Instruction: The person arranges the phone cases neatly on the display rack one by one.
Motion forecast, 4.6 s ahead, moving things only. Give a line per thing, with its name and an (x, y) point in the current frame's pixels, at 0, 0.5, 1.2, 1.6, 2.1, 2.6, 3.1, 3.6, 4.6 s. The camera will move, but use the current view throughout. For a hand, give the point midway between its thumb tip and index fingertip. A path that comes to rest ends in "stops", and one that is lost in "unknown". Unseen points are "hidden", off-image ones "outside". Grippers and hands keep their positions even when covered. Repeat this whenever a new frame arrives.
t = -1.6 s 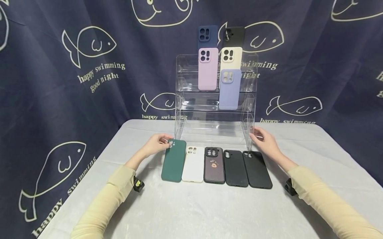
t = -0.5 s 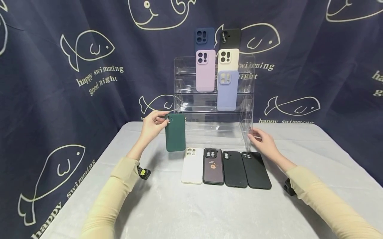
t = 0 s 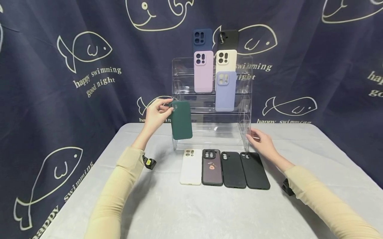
dark green phone case: (181, 120) (188, 107) (199, 97) (201, 89) (202, 93) stops
left hand: (176, 104) (182, 90) (195, 80) (195, 73) (198, 78) (198, 83) (194, 92) (195, 108) (187, 135)

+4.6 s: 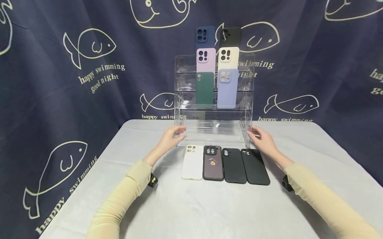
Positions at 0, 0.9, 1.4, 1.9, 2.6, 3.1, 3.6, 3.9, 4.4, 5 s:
cream white phone case: (193, 162) (193, 162) (192, 165) (191, 169) (192, 170) (191, 167) (190, 153) (191, 138) (199, 122) (209, 109)
left hand: (189, 132) (192, 147) (192, 152) (192, 153) (190, 156) (191, 150) (189, 135) (188, 121) (196, 104) (207, 92)

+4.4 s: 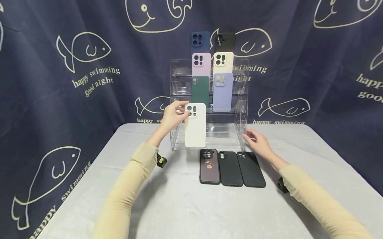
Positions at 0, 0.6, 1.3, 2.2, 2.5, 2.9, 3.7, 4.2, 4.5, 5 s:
cream white phone case: (195, 125) (206, 113) (218, 105) (222, 111) stops
left hand: (192, 107) (202, 95) (215, 89) (219, 97) (216, 98) (216, 104) (208, 124) (202, 133) (197, 138) (201, 147)

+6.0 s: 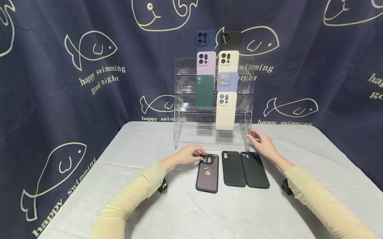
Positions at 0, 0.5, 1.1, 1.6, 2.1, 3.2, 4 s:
purple-brown phone case with cartoon print: (207, 173) (209, 174) (207, 176) (208, 169) (203, 159) (202, 135) (203, 113)
left hand: (208, 157) (208, 157) (203, 162) (206, 153) (203, 141) (200, 118) (199, 97)

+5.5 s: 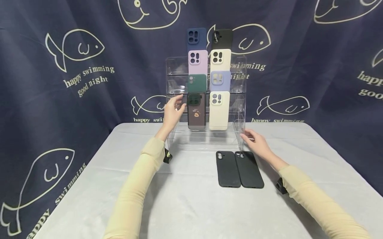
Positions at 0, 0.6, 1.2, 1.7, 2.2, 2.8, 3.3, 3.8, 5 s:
black phone case with square camera cutout: (249, 169) (249, 169) (249, 169) (249, 169) (249, 169) (253, 169) (252, 158) (241, 140) (205, 128)
left hand: (187, 99) (172, 115) (164, 128) (168, 134) (171, 132) stops
right hand: (246, 132) (248, 136) (251, 151) (253, 157) (254, 158) (260, 155) (260, 138) (253, 125) (219, 113)

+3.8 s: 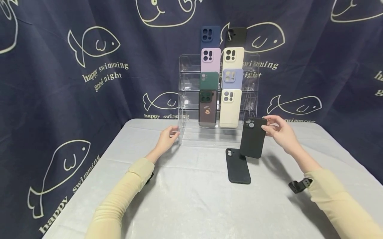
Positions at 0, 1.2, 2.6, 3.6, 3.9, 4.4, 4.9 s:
black phone case with square camera cutout: (253, 137) (217, 125) (207, 127) stops
right hand: (266, 123) (231, 111) (218, 113) (231, 130) (234, 138) (236, 149) (235, 153)

